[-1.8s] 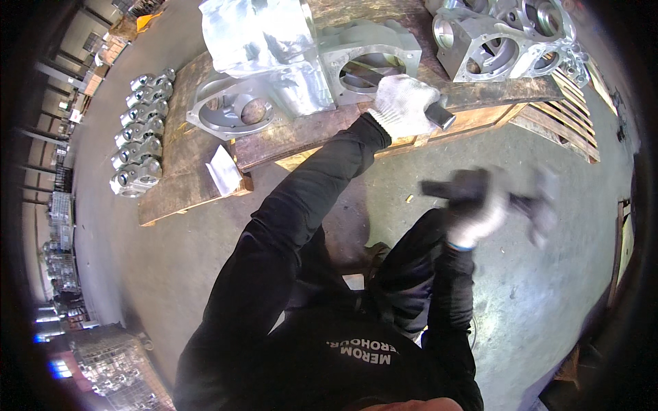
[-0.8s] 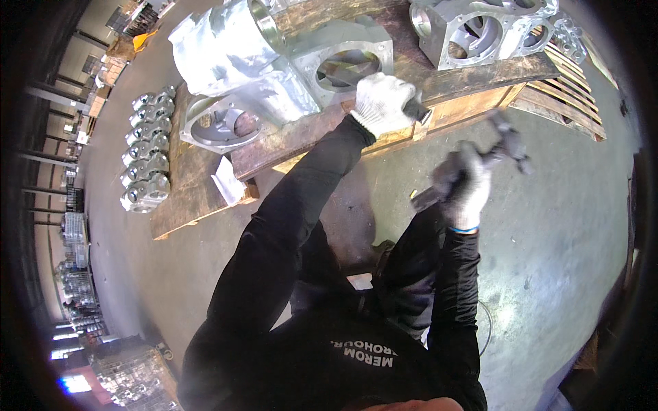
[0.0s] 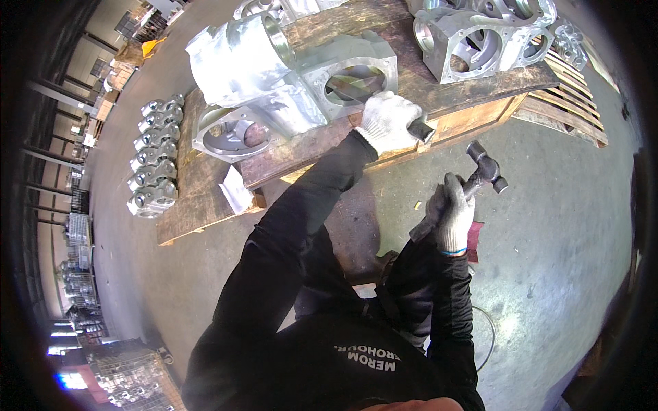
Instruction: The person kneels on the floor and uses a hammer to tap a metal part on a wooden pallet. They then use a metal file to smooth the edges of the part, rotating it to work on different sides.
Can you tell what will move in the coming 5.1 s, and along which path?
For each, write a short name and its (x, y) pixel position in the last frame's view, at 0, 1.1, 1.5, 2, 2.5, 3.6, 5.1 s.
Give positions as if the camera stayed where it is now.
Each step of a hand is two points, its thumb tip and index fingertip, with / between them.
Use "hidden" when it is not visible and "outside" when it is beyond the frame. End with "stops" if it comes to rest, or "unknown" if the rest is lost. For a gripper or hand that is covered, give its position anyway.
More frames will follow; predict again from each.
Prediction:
ball-peen hammer: (471, 186) (623, 210) (595, 149) (489, 158) (479, 171) (573, 233) (508, 209)
long flat metal file: (380, 108) (379, 79) (380, 78) (366, 97) (383, 113) (388, 98) (374, 107)
left hand: (420, 134)/(414, 117) (423, 72)/(409, 69) (420, 75)/(405, 72) (410, 99)/(394, 96) (424, 137)/(416, 117) (422, 106)/(410, 97) (405, 123)/(398, 110)
right hand: (448, 174)/(449, 191) (623, 155)/(597, 169) (556, 115)/(545, 137) (459, 147)/(463, 166) (449, 164)/(453, 184) (573, 193)/(548, 208) (477, 189)/(470, 206)

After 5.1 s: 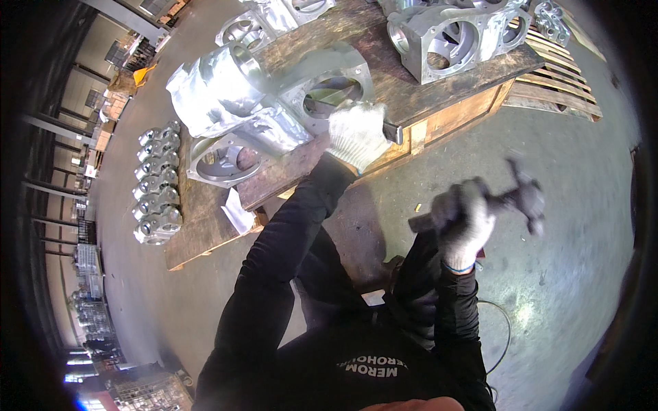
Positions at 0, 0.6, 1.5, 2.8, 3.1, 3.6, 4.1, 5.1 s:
ball-peen hammer: (500, 203) (419, 176) (439, 193) (427, 213) (435, 243) (394, 277) (340, 234) (405, 288)
long flat metal file: (356, 118) (354, 116) (345, 120) (374, 195) (383, 237) (321, 252) (287, 220) (290, 204)
large aluminium casting with round bores: (258, 110) (258, 110) (258, 110) (258, 110) (270, 94) (275, 128) (238, 159) (238, 159)
left hand: (389, 130)/(380, 118) (388, 127)/(377, 117) (376, 120)/(364, 115) (216, 166)/(179, 179) (226, 159)/(223, 149) (265, 201)/(238, 195) (308, 231)/(287, 218) (318, 212)/(308, 216)
right hand: (465, 187)/(461, 205) (408, 178)/(410, 195) (409, 181)/(409, 193) (392, 220)/(409, 227) (402, 247)/(418, 254) (361, 278)/(376, 280) (316, 239)/(331, 240) (361, 258)/(365, 260)

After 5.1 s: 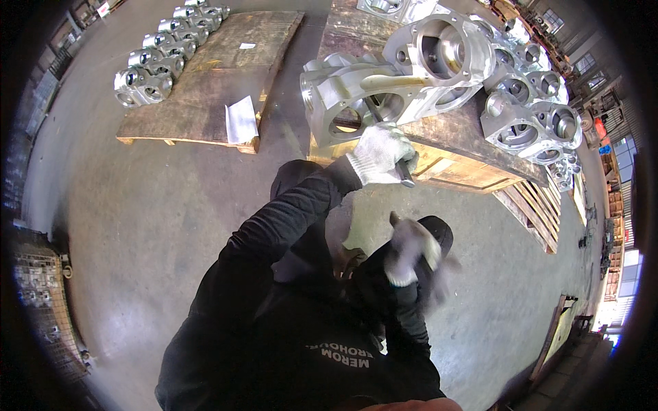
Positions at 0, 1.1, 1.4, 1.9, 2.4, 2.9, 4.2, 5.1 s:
ball-peen hammer: (427, 262) (382, 276) (365, 271) (375, 255) (365, 234) (359, 257) (359, 214) (359, 227)
long flat metal file: (389, 141) (374, 142) (370, 141) (374, 137) (367, 138) (362, 140) stops
left hand: (407, 163)/(399, 160) (382, 177)/(384, 170) (378, 171)/(377, 167) (383, 171)/(382, 163) (376, 163)/(373, 160) (367, 169)/(367, 164) (362, 171)/(363, 164) (360, 167)/(362, 163)
right hand: (404, 221)/(398, 226) (366, 237)/(374, 232) (356, 243)/(370, 243) (370, 239)/(380, 237) (363, 225)/(375, 225) (357, 240)/(366, 242) (359, 222)/(368, 220) (360, 223)/(369, 222)

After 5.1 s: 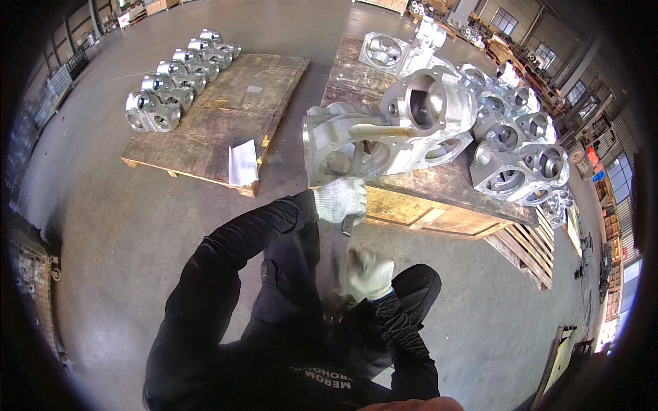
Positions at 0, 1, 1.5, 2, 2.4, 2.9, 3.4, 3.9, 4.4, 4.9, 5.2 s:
ball-peen hammer: (350, 273) (381, 270) (386, 249) (357, 247) (362, 243) (382, 240) (382, 253) (381, 252) (381, 252) (383, 256) (349, 321)
long flat metal file: (354, 188) (350, 188) (356, 190) (351, 186) (353, 189) (361, 193) (363, 200) (363, 200) (364, 200) (367, 202) (368, 195)
left hand: (353, 217)/(355, 214) (349, 218)/(348, 214) (354, 218)/(354, 214) (349, 217)/(348, 212) (351, 214)/(355, 209) (350, 185)/(354, 174) (360, 180)/(374, 206) (361, 180)/(374, 206) (361, 183)/(372, 203) (366, 181)/(374, 186) (367, 176)/(372, 187)
right hand: (351, 269)/(360, 269) (363, 258)/(367, 259) (371, 239)/(368, 254) (358, 248)/(357, 246) (349, 244)/(348, 244) (365, 232)/(356, 239) (367, 248)/(350, 254) (363, 249)/(352, 255) (363, 249)/(349, 254) (366, 259)/(355, 263) (351, 289)/(358, 289)

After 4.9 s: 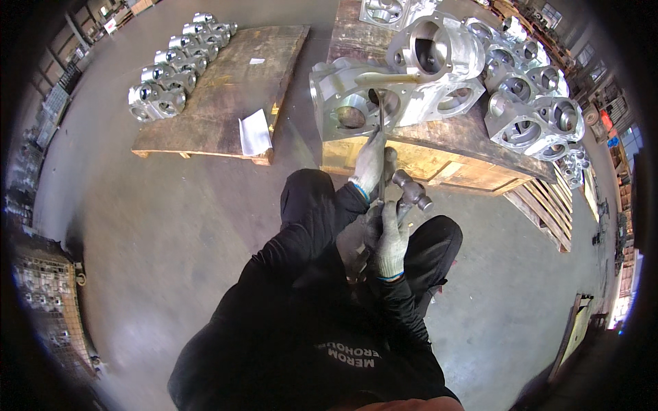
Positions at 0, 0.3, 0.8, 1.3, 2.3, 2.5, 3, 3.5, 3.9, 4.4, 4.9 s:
ball-peen hammer: (403, 209) (373, 278) (388, 258) (394, 293) (401, 277) (394, 257) (390, 226) (381, 273) (382, 210) (376, 241) (360, 257)
long flat metal file: (382, 154) (383, 148) (377, 151) (388, 149) (392, 142) (391, 141) (386, 136) (383, 136) (383, 134) (382, 131) (373, 132)
left hand: (380, 133)/(389, 139) (381, 128)/(387, 139) (379, 132)/(384, 140) (390, 127)/(393, 125) (390, 123)/(396, 123) (390, 119)/(395, 121) (387, 116)/(393, 120) (384, 112)/(390, 117) (383, 113)/(389, 113) (380, 108)/(388, 109) (378, 106)/(383, 116)
right hand: (386, 212)/(376, 218) (374, 244)/(380, 244) (373, 249)/(386, 244) (377, 260)/(390, 252) (386, 240)/(393, 238) (384, 227)/(390, 224) (383, 228)/(389, 221) (373, 233)/(383, 234) (376, 224)/(384, 222) (371, 221)/(380, 217) (354, 222)/(368, 220)

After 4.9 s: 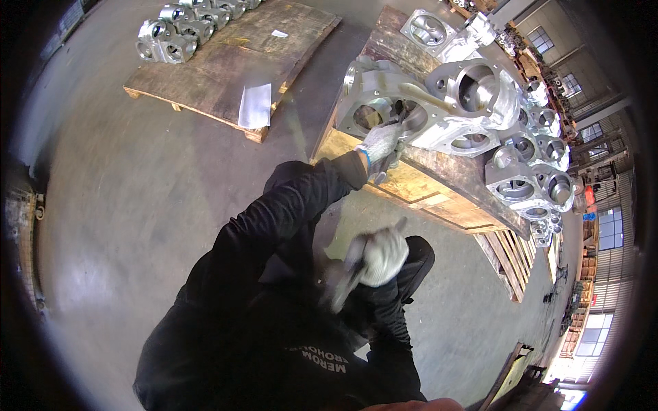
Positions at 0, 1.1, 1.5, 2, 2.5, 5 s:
ball-peen hammer: (352, 269) (377, 195) (368, 194) (343, 262) (352, 259) (350, 302)
long flat metal file: (389, 147) (391, 136) (391, 133) (389, 136) (386, 136) hidden
right hand: (354, 233)/(368, 235) (369, 216)/(376, 213) (365, 212)/(375, 207) (350, 224)/(361, 222) (358, 223)/(372, 217) (343, 301)/(340, 304)

